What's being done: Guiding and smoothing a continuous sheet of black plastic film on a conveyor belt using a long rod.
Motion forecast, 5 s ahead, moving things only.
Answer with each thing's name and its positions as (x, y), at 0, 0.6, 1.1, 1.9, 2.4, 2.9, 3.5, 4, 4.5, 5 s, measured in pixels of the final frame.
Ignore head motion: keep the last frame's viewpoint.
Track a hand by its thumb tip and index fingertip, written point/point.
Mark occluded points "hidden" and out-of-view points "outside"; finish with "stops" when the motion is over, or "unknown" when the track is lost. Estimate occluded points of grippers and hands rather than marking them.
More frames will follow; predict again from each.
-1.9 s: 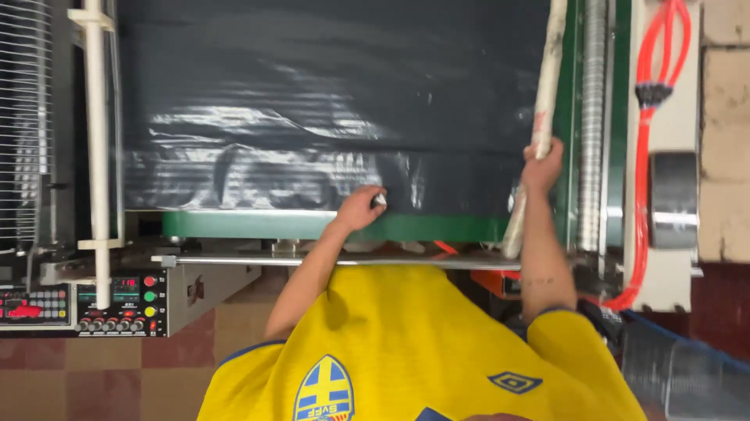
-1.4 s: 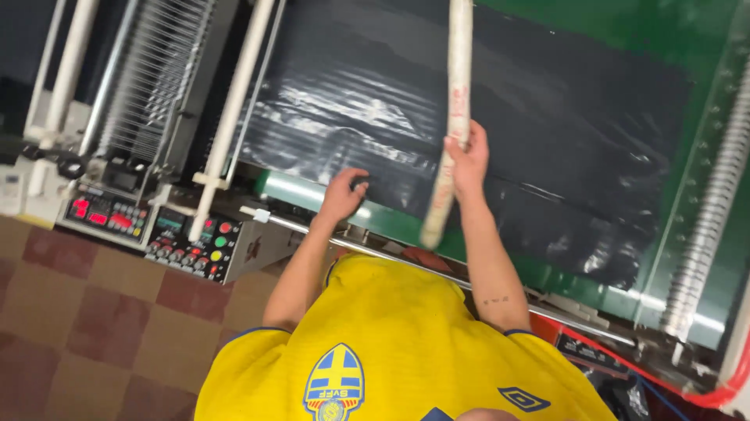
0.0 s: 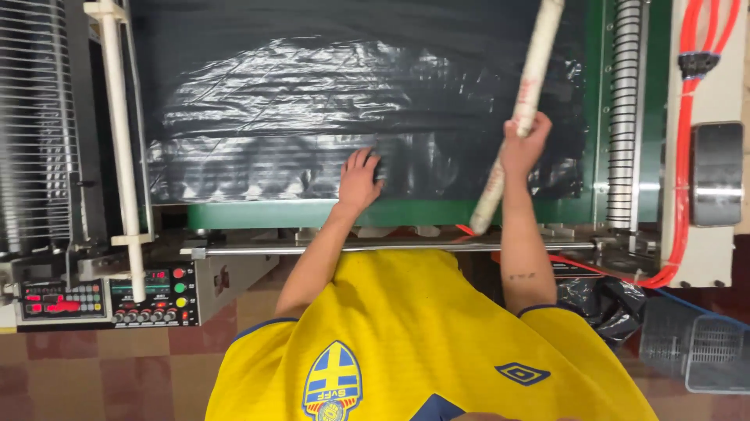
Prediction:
long white rod: (524, 115) (292, 141) (498, 155) (408, 117) (266, 151) (555, 118) (373, 113) (432, 95) (444, 113) (430, 115)
black plastic film sheet: (357, 99) (363, 122) (370, 103) (369, 120) (372, 118) (358, 107) (360, 116) (361, 122) (380, 121) (458, 112)
left hand: (382, 184)/(379, 159) (260, 206)/(250, 192) (352, 190)/(349, 176) (338, 202)/(333, 184) (259, 203)/(253, 194) (371, 191)/(369, 178) (333, 204)/(331, 189) (264, 220)/(261, 210) (325, 208)/(323, 198) (317, 228)/(314, 218)
right hand: (508, 120)/(536, 112) (279, 131)/(286, 116) (507, 122)/(503, 121) (398, 113)/(414, 96) (261, 150)/(269, 133) (538, 134)/(557, 124) (367, 127)/(379, 112) (423, 106)/(437, 88) (437, 129)/(452, 116) (423, 133)/(438, 120)

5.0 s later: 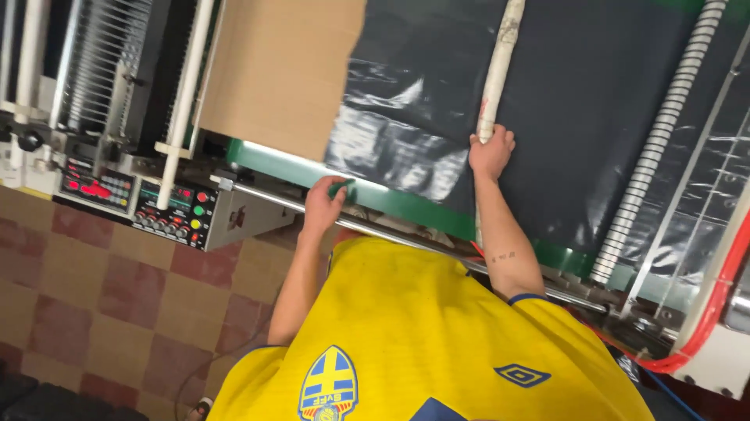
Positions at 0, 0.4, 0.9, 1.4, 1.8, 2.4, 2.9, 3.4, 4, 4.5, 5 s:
long white rod: (486, 120) (473, 125) (415, 98) (358, 86) (613, 155) (516, 121) (372, 85) (305, 86) (418, 112) (617, 168) (449, 100)
black plastic film sheet: (516, 123) (571, 136) (618, 152) (324, 73) (404, 102) (409, 87) (395, 82) (391, 85) (357, 78) (412, 88) (406, 94)
left hand: (344, 191)/(344, 181) (346, 180)/(349, 170) (317, 171)/(318, 163) (287, 149)/(288, 145) (375, 185)/(379, 175) (402, 201)/(408, 185) (316, 164)/(318, 153) (276, 156)/(276, 148) (326, 174)/(328, 167) (431, 209)/(436, 190) (397, 207)/(403, 186)
right hand: (474, 136)/(493, 128) (459, 141)/(479, 134) (404, 106)/(414, 93) (357, 83)/(363, 70) (598, 166)/(613, 161) (502, 137)/(524, 124) (370, 87)/(376, 72) (301, 77)/(308, 59) (417, 126)/(421, 119) (595, 181)/(622, 176) (441, 126)/(461, 106)

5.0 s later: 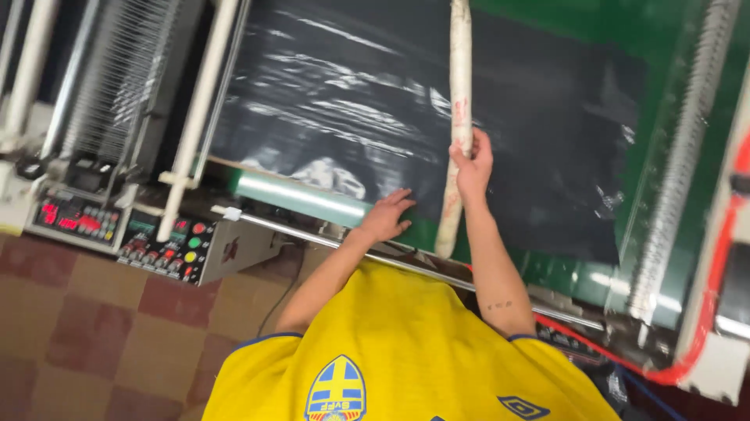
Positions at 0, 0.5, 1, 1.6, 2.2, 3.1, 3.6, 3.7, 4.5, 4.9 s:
long white rod: (461, 123) (331, 129) (588, 183) (503, 153) (325, 136) (559, 192) (353, 147) (329, 151) (599, 194) (512, 154)
black plastic film sheet: (422, 117) (418, 128) (411, 114) (431, 128) (424, 135) (432, 138) (431, 151) (431, 151) (418, 125) (433, 139)
left hand: (407, 225)/(412, 205) (294, 190)/(297, 181) (390, 205)/(394, 197) (390, 207)/(393, 195) (286, 203)/(287, 195) (422, 225)/(429, 210) (332, 210)/(332, 194) (321, 210)/(318, 196) (419, 231)/(424, 208) (384, 215)/(387, 197)
right hand: (453, 147)/(471, 129) (333, 121)/(336, 110) (570, 204)/(587, 201) (490, 170)/(511, 158) (328, 123)/(332, 113) (548, 190)/(574, 184) (345, 136)/(357, 119) (324, 132)/(334, 118) (577, 205)/(601, 203) (497, 157)/(518, 146)

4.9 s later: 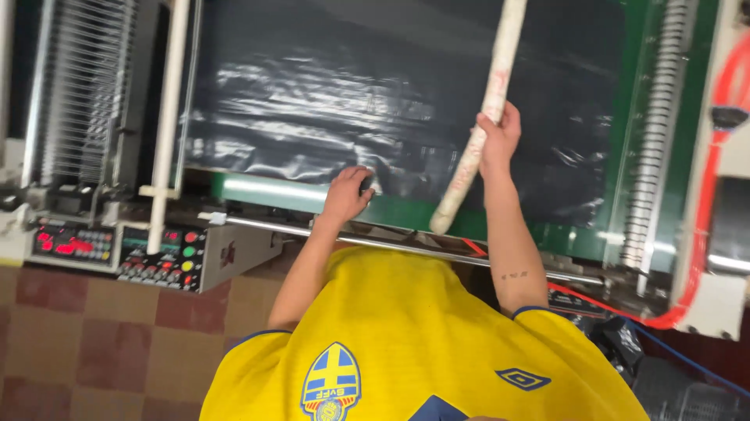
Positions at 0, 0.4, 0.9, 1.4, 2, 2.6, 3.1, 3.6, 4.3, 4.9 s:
long white rod: (490, 111) (311, 120) (452, 132) (584, 112) (331, 72) (485, 139) (581, 134) (387, 106) (531, 150) (521, 144)
black plastic film sheet: (404, 105) (402, 108) (361, 90) (399, 87) (358, 104) (401, 93) (406, 95) (396, 123) (407, 93) (412, 102)
left hand: (371, 192)/(371, 173) (276, 193)/(273, 181) (326, 172)/(327, 163) (413, 186)/(411, 167) (293, 188)/(292, 175) (347, 179)/(348, 172) (417, 195)/(416, 178) (321, 191)/(318, 178) (411, 165)/(409, 146) (479, 224)/(491, 202)
right hand: (475, 116)/(495, 102) (302, 104)/(308, 91) (449, 125)/(452, 129) (559, 141)/(585, 129) (323, 102)/(330, 83) (465, 125)/(464, 128) (565, 151)/(578, 149) (385, 113)/(388, 101) (511, 176)/(528, 156) (518, 155)/(523, 146)

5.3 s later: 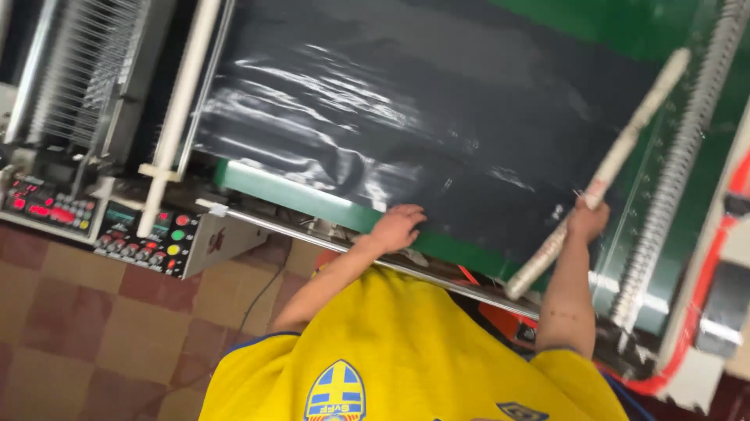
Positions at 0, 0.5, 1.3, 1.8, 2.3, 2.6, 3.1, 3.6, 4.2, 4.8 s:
long white rod: (604, 178) (400, 132) (614, 200) (490, 142) (432, 132) (602, 184) (582, 176) (439, 138) (565, 156) (530, 170)
black plastic film sheet: (410, 123) (388, 128) (428, 133) (436, 139) (420, 125) (425, 108) (463, 123) (439, 135) (418, 124) (552, 160)
left hand: (418, 231)/(424, 216) (418, 267)/(432, 252) (442, 242)/(446, 226) (404, 216)/(408, 207) (363, 224)/(366, 214) (388, 224)/(392, 216) (442, 235)/(447, 220) (378, 196)/(382, 186) (356, 218)/(360, 208) (417, 245)/(421, 236)
right hand: (583, 194)/(595, 197) (404, 138)/(411, 119) (598, 207)/(612, 209) (480, 157)/(498, 144) (428, 130)/(445, 119) (583, 202)/(604, 200) (566, 178)/(594, 174) (433, 137)/(453, 118) (552, 165)/(569, 163) (516, 179)/(535, 175)

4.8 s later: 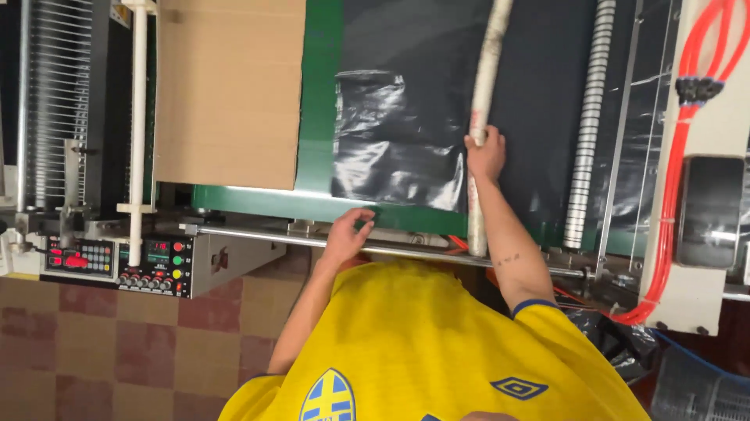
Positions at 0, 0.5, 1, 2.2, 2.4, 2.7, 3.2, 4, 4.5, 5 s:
long white rod: (478, 126) (439, 109) (336, 86) (493, 120) (447, 115) (333, 115) (281, 137) (433, 126) (544, 141) (309, 113)
black plastic film sheet: (492, 111) (554, 108) (554, 108) (365, 93) (363, 107) (351, 113) (369, 117) (400, 115) (393, 112) (355, 117)
left hand: (371, 225)/(373, 216) (328, 221)/(330, 211) (276, 211)/(276, 201) (430, 215)/(440, 195) (405, 214)/(413, 193) (304, 202)/(302, 186) (225, 230)/(221, 221) (329, 214)/(332, 207) (406, 216)/(409, 191) (284, 198)/(280, 188)
right hand: (467, 140)/(485, 131) (432, 135)/(448, 124) (338, 97)/(340, 90) (482, 139)/(502, 123) (442, 131)/(456, 113) (330, 127)/(331, 107) (276, 137)/(277, 123) (426, 136)/(436, 125) (534, 144)/(557, 132) (307, 127)/(312, 97)

